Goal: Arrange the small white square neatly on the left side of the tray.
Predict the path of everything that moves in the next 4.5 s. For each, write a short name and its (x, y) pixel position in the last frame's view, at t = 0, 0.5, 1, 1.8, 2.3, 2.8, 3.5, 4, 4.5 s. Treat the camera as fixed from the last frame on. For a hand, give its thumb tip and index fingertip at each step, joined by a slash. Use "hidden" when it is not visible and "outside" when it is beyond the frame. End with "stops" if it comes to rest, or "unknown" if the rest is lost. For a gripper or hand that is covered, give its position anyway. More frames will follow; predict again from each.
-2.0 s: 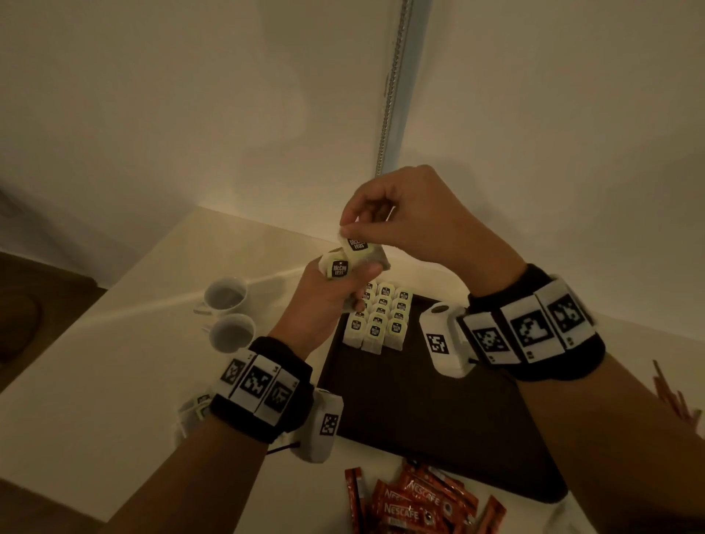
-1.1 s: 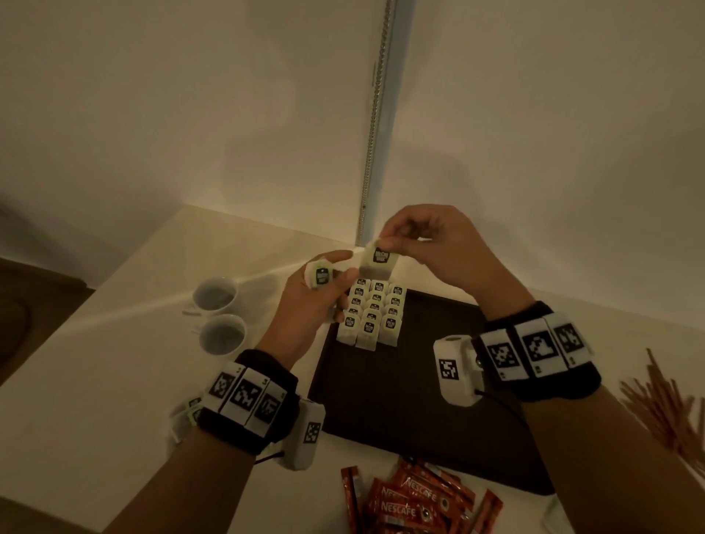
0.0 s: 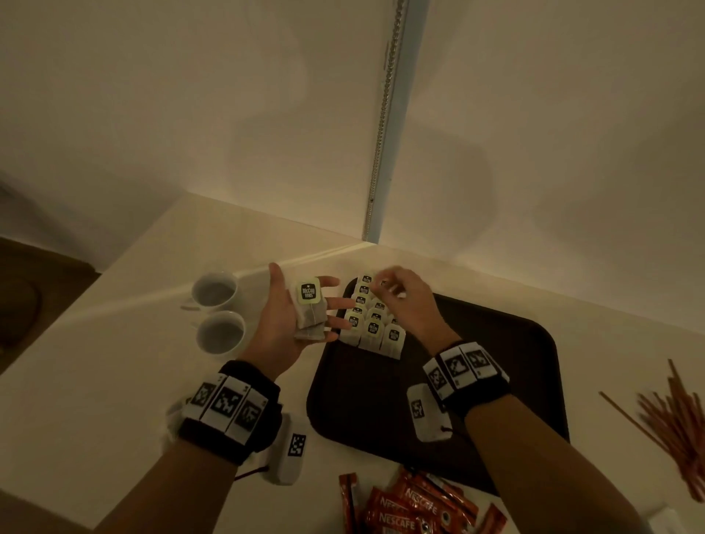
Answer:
white tea bag with dark label: (310, 301) (330, 257) (325, 251) (334, 255) (347, 256) (347, 356) (348, 341) stops
white tea bag with dark label: (312, 328) (306, 292) (305, 287) (311, 289) (318, 317) (256, 319) (289, 311) (306, 245) (316, 254)
left hand: (273, 261)/(341, 285) (348, 272)/(341, 254) (349, 271)/(355, 259) (349, 273)/(357, 260) (335, 268)/(343, 260) (245, 277)/(267, 273) (248, 259)/(300, 263) (346, 270)/(344, 247) (337, 262)/(348, 246)
right hand: (370, 286)/(374, 281) (324, 234)/(323, 232) (310, 226)/(308, 225) (326, 231)/(324, 234) (346, 235)/(344, 231) (353, 344)/(353, 342) (303, 285)/(304, 282) (290, 217)/(292, 213) (303, 226)/(304, 223)

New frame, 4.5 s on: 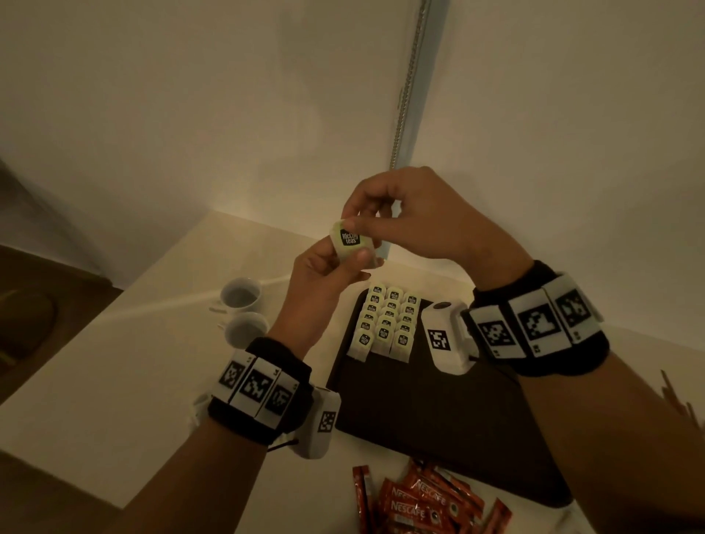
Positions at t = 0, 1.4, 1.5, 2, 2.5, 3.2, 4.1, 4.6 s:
white tea bag with dark label: (352, 242) (380, 352) stops
white tea bag with dark label: hidden hidden hidden hidden hidden (311, 376) (401, 240) (388, 233)
left hand: (367, 250)/(376, 239) (231, 463)/(242, 453) (230, 466)/(242, 455) (246, 404)/(231, 379) (247, 395)/(241, 384) (302, 364)/(302, 354) (395, 259)/(398, 255) (381, 255)/(387, 248)
right hand: (342, 221)/(342, 220) (387, 341)/(390, 338) (387, 339)/(389, 337) (347, 370)/(344, 366) (398, 407)/(393, 403) (346, 378)/(339, 368) (393, 212)/(393, 210) (394, 222)/(395, 219)

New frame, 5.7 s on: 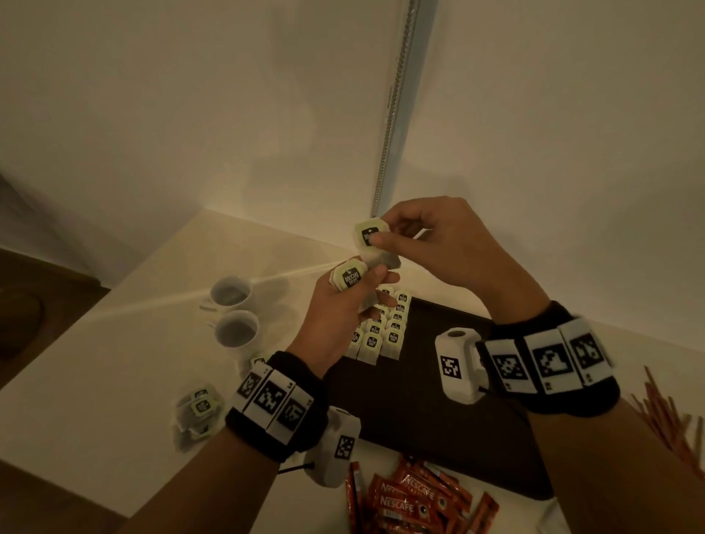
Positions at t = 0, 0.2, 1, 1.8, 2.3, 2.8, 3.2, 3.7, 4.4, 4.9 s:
white tea bag with dark label: (376, 243) (376, 242) (396, 309) (390, 352) stops
white tea bag with dark label: (350, 275) (352, 276) (331, 303) (320, 292) (346, 279) (345, 247) (353, 247) (365, 251) (350, 371) (346, 352)
white tea bag with dark label: hidden hidden hidden (309, 305) (336, 302) (329, 276) (329, 281) (317, 270) (286, 309) (283, 315)
left hand: (383, 267)/(388, 260) (386, 268)/(393, 262) (333, 271)/(348, 283) (288, 258)/(338, 279) (341, 250)/(367, 269) (366, 261)/(368, 257) (359, 267)/(365, 267) (354, 263)/(356, 255) (259, 276)/(312, 290) (252, 281)/(307, 295)
right hand: (372, 236)/(376, 235) (371, 239)/(375, 236) (402, 300)/(396, 293) (396, 341)/(399, 335) (348, 257)/(350, 258) (338, 233)/(353, 237) (339, 237)/(358, 234) (365, 235)/(365, 232) (357, 362)/(358, 355) (353, 340)/(356, 337)

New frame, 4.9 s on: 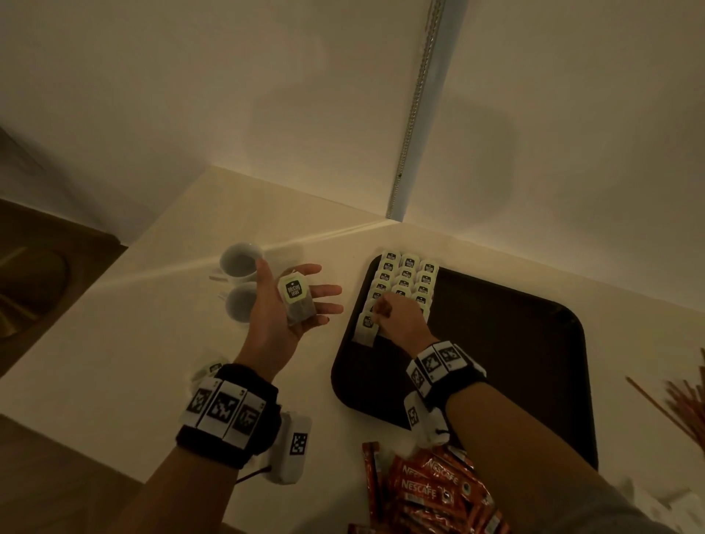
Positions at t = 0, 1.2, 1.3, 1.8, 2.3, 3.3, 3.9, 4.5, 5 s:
white tea bag with dark label: (296, 296) (362, 223) (364, 222) (399, 301) (388, 339) stops
white tea bag with dark label: hidden hidden hidden hidden (270, 341) (263, 345) (281, 365) (268, 357) (315, 330)
white tea bag with dark label: hidden hidden hidden hidden (216, 384) (213, 380) (216, 383) (237, 328) (261, 316)
small bunch of white tea bags: (206, 389) (206, 389) (206, 389) (206, 389) (206, 389) (195, 391) (198, 391) (217, 346) (246, 339)
left hand: (260, 257)/(323, 271) (381, 222)/(383, 212) (375, 222)/(382, 213) (313, 339)/(320, 328) (218, 416)/(231, 408) (217, 385)/(205, 367) (212, 401)/(210, 386) (254, 336)/(264, 322) (285, 312)/(292, 300)
right hand: (373, 315)/(376, 311) (361, 186)/(364, 190) (367, 184)/(369, 189) (410, 290)/(406, 287) (403, 329)/(403, 327) (281, 355)/(272, 347) (289, 365)/(286, 355) (276, 345)/(266, 320) (317, 314)/(306, 299)

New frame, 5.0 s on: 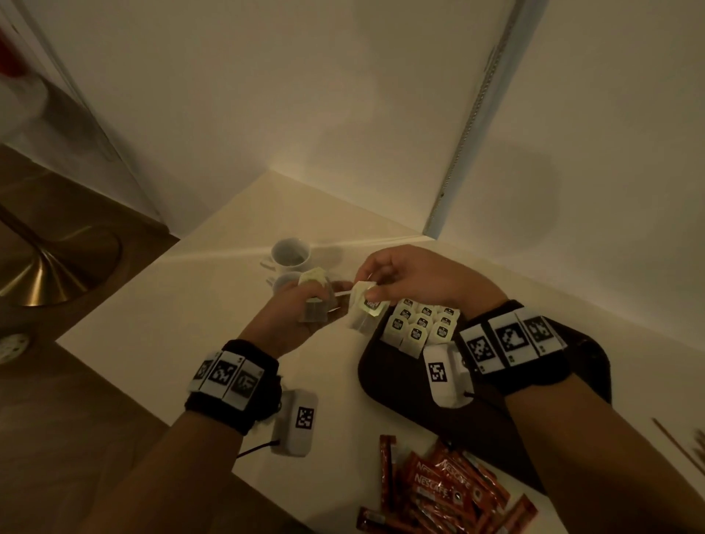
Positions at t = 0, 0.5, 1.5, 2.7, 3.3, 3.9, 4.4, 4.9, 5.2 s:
white tea bag with dark label: (366, 306) (381, 275) (417, 205) (430, 213) (443, 337) (435, 349) (443, 346) stops
white tea bag with dark label: (315, 293) (362, 298) (378, 239) (390, 242) (358, 277) (360, 283) (391, 282) (391, 268) (422, 216)
small bunch of white tea bags: (314, 298) (361, 304) (374, 241) (385, 244) (359, 285) (362, 290) (388, 291) (385, 279) (377, 244)
left hand: (335, 293)/(343, 284) (375, 250)/(396, 269) (412, 237)/(418, 229) (431, 243)/(427, 240) (339, 239)/(377, 264) (331, 247)/(380, 272) (366, 233)/(415, 272) (360, 220)/(412, 253) (418, 239)/(417, 235)
right hand: (366, 296)/(357, 283) (380, 261)/(384, 251) (421, 199)/(428, 201) (413, 187)/(415, 187) (451, 326)/(447, 324) (445, 339)/(446, 338) (389, 270)/(393, 256) (392, 267)/(397, 249) (424, 191)/(422, 192)

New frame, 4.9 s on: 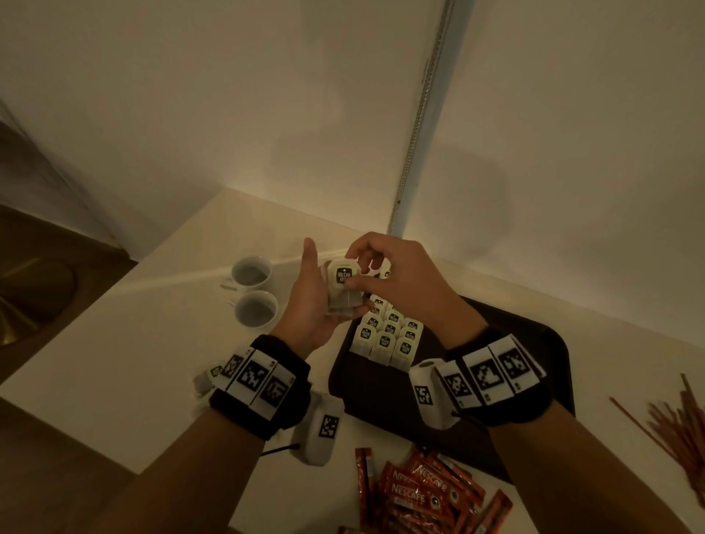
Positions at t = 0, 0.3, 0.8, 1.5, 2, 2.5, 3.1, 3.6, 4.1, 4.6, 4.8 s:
white tea bag with dark label: (344, 282) (364, 230) (363, 220) (372, 320) (361, 351) stops
white tea bag with dark label: hidden (327, 259) (336, 251) (289, 292) (286, 297) (317, 294) (341, 279) (367, 229) (370, 236) (370, 228) (374, 230)
small bunch of white tea bags: (340, 293) (325, 261) (332, 251) (289, 295) (286, 300) (317, 300) (326, 285) (336, 254) (339, 248) (342, 262) (345, 263)
left hand: (310, 236)/(365, 264) (365, 252)/(365, 248) (381, 238)/(376, 234) (267, 249)/(307, 268) (250, 257)/(309, 276) (281, 250)/(342, 275) (319, 238)/(360, 256) (381, 243)/(377, 244) (389, 245)/(381, 240) (383, 249)/(391, 244) (387, 245)/(388, 247)
right hand: (345, 281)/(348, 262) (366, 205)/(364, 206) (365, 191)/(365, 192) (383, 310)/(379, 307) (372, 342)/(372, 340) (321, 286)/(325, 269) (335, 257)/(344, 251) (347, 205)/(355, 199) (350, 211)/(358, 209) (355, 200)/(364, 199) (359, 200)/(368, 198)

